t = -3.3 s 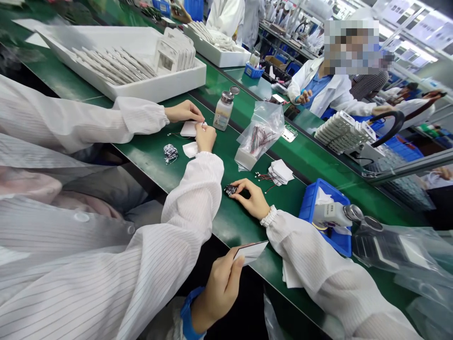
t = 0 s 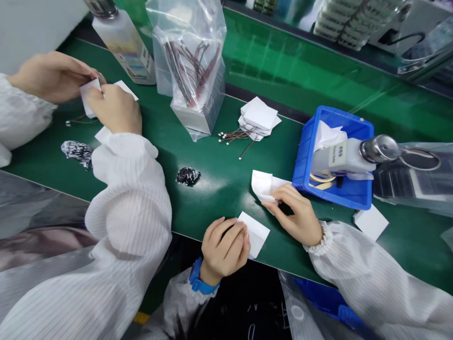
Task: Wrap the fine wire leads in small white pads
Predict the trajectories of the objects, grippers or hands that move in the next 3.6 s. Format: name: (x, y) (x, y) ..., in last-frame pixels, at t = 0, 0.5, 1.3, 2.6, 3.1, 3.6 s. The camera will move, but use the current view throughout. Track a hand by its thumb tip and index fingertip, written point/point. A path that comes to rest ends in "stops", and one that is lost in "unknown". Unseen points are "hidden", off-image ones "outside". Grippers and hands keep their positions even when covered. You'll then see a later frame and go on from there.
white square pad with wire lead: (253, 234) (253, 234) (255, 235) (272, 119) hidden hidden
stack of white pads with wire leads: (258, 118) (258, 118) (258, 118) (258, 118) (260, 122) (266, 124)
white wiping cloth: (268, 188) (269, 211) (282, 213) (289, 244) stops
left hand: (243, 233)/(251, 231) (244, 231)/(249, 230) (244, 233)/(250, 231) (275, 132)/(272, 100) (265, 127)/(258, 113) (270, 134)/(266, 120)
right hand: (265, 203)/(267, 205) (275, 229)/(271, 231) (294, 225)/(295, 225) (288, 221)/(279, 219) (289, 221)/(281, 221) (294, 222)/(283, 223)

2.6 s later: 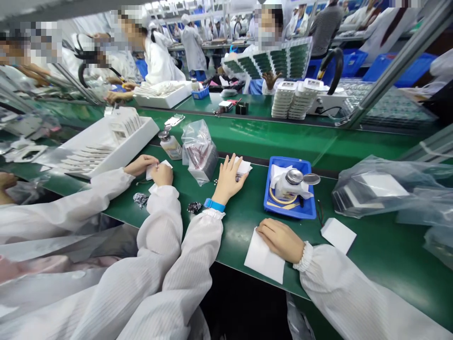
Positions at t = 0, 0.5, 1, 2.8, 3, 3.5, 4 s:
stack of white pads with wire leads: (241, 172) (240, 169) (243, 170) hidden (237, 217) (233, 219) (230, 219)
left hand: (246, 174)/(241, 158) (243, 172)/(238, 165) (246, 176)/(242, 168) (234, 220)/(229, 200) (229, 225)/(225, 200) (227, 221)/(222, 199) (234, 223)/(229, 208)
right hand: (259, 233)/(256, 234) (260, 232)/(258, 235) (262, 231)/(258, 235) (241, 220)/(241, 204) (239, 221)/(240, 204) (234, 221)/(233, 202) (232, 223)/(229, 210)

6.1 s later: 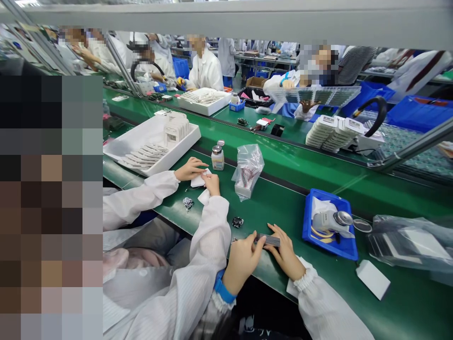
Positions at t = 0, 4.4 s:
stack of white pads with wire leads: (268, 241) (263, 199)
left hand: (262, 235)/(255, 234) (262, 253)/(250, 269)
right hand: (266, 243)/(266, 241) (199, 208)/(196, 198)

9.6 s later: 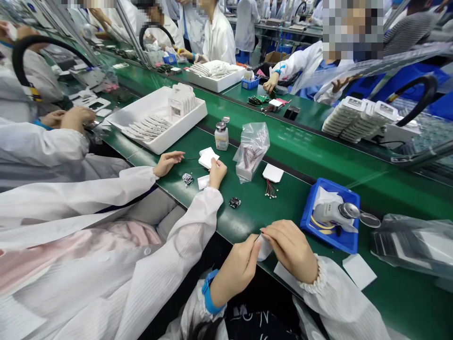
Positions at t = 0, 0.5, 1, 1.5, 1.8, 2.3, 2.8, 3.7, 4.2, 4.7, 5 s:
white square pad with wire lead: (263, 247) (265, 245) (263, 240) (259, 239) (259, 237) (257, 237) (265, 236) (272, 238) (271, 236) stops
left hand: (260, 242)/(266, 249) (262, 241)/(268, 248) (259, 234)/(259, 248) (257, 233)/(258, 245) (255, 231)/(256, 245) (254, 232)/(256, 243) (260, 236)/(267, 239) (265, 243)/(276, 234) (262, 242)/(276, 231) stops
right hand: (268, 237)/(260, 233) (268, 235)/(261, 234) (265, 227)/(257, 225) (262, 226)/(255, 225) (261, 225)/(254, 224) (260, 225)/(254, 224) (271, 228)/(267, 225) (277, 236)/(274, 239) (269, 235)/(269, 237) stops

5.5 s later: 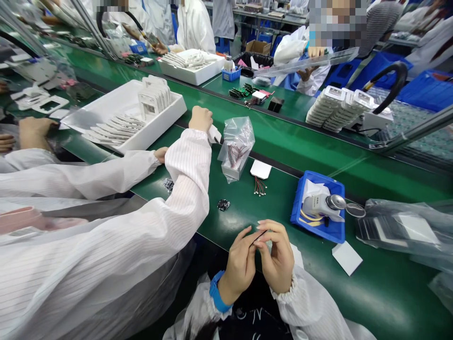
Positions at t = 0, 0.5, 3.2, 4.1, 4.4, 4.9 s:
white square pad with wire lead: (259, 238) (259, 235) hidden (253, 245) stops
white wiping cloth: (274, 275) (274, 275) (274, 275) (287, 227) (262, 227) (253, 223)
right hand: (260, 239)/(258, 241) (272, 232)/(269, 236) (226, 217)/(222, 195) (288, 237)/(283, 232) (265, 233)/(261, 232) (251, 233)/(250, 236)

